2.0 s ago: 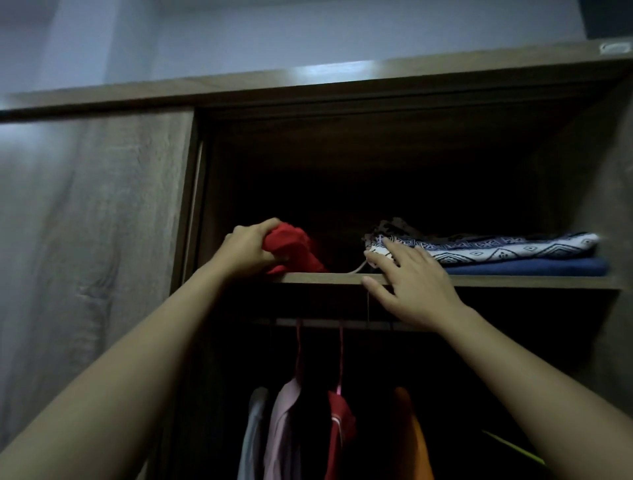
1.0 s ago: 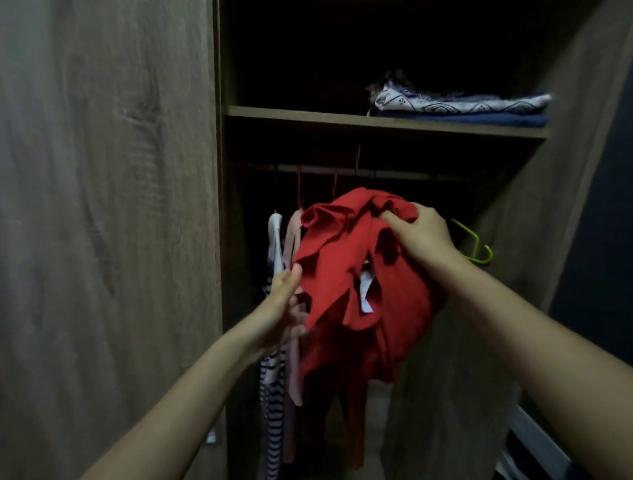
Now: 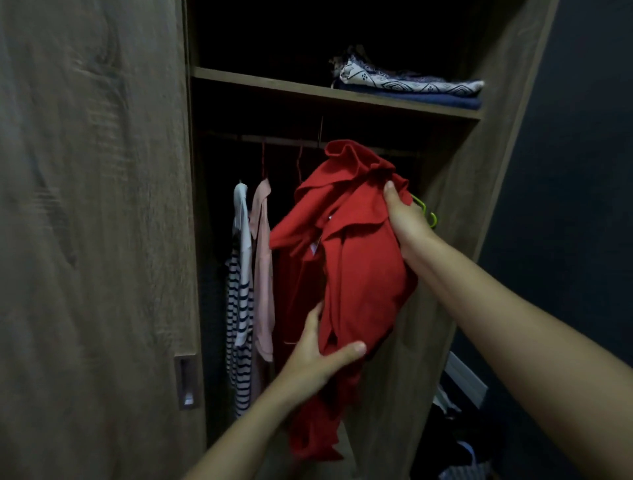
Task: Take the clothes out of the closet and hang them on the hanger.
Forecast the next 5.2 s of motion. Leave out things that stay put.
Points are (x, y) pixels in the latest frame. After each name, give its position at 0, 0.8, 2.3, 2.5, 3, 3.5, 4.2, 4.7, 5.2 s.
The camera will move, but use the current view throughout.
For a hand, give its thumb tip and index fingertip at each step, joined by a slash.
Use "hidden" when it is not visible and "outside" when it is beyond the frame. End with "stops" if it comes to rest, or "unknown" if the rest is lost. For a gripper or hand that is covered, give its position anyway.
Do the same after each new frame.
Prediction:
red polo shirt: (356, 272) (315, 327) (357, 373) (354, 380) (372, 377) (343, 419) (264, 404) (284, 413) (355, 358)
left hand: (365, 346)/(339, 307) (272, 285)/(288, 257) (341, 289)/(337, 255) (318, 303)/(337, 271) (294, 309)/(310, 301) (339, 287)/(352, 278) (217, 324)/(233, 298) (210, 283)/(228, 273) (297, 268)/(323, 264)
right hand: (388, 181)/(381, 192) (398, 221)/(401, 231) (394, 244)/(390, 246) (404, 239)/(392, 239) (425, 237)/(412, 240) (376, 334)/(370, 290) (313, 247)/(310, 234) (399, 314)/(361, 320) (435, 276)/(405, 274)

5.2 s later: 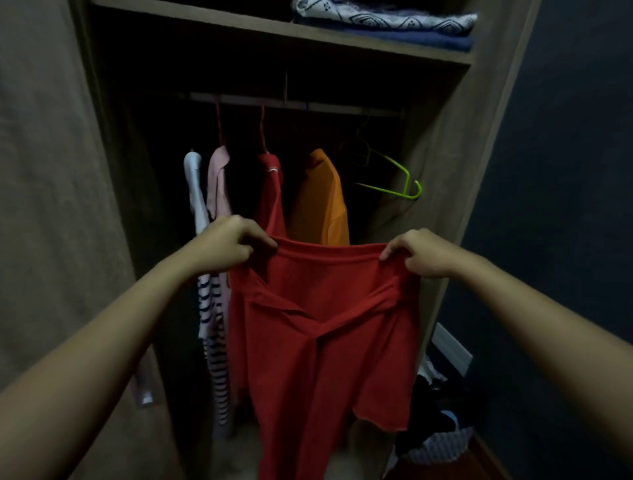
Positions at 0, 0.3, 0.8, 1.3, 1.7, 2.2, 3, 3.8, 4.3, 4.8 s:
red polo shirt: (321, 351) (396, 327) (412, 295) (408, 303) (396, 327) (353, 355) (336, 425) (293, 398) (325, 348) (393, 281)
lime green plastic hanger: (376, 164) (376, 164) (372, 157) (388, 163) (314, 212) (299, 264) (330, 307) (308, 256) (351, 238) (385, 176)
left hand: (251, 251)/(283, 246) (376, 201)/(379, 185) (406, 157)/(392, 164) (397, 163)/(402, 151) (268, 219)/(278, 233) (242, 268)/(249, 285) (207, 344)/(232, 313) (202, 258)/(217, 256) (313, 248)/(306, 244) (352, 169)/(318, 162)
right hand: (414, 254)/(381, 253) (427, 226)/(416, 212) (434, 231)/(433, 219) (431, 222)/(424, 206) (414, 238)/(407, 216) (335, 247)/(325, 229) (342, 279)/(364, 280) (383, 251)/(379, 269) (361, 219)/(353, 238) (378, 193)/(377, 192)

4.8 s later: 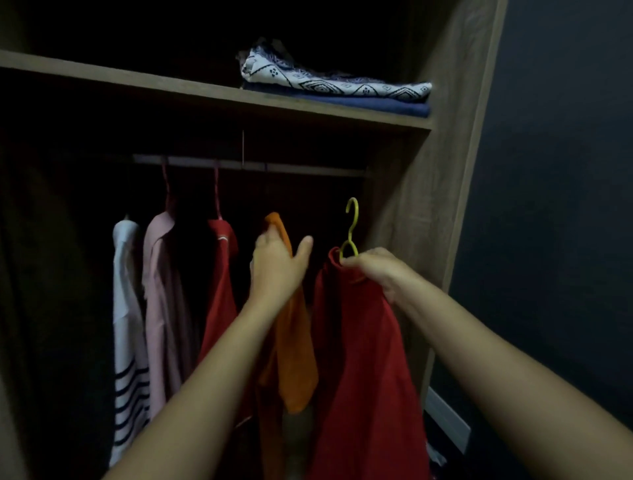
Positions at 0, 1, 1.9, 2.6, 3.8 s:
red polo shirt: (366, 376) (354, 329) (354, 329) (354, 329) hidden
lime green plastic hanger: (349, 245) (328, 186) hidden hidden hidden
wooden sliding closet door: (8, 435) (8, 435) outside outside (310, 378)
left hand: (310, 240)/(272, 230) (288, 247)/(262, 220) outside (142, 440)/(169, 407) (378, 392)/(395, 364)
right hand: (343, 264)/(342, 264) (315, 222)/(323, 199) outside outside (400, 466)/(383, 443)

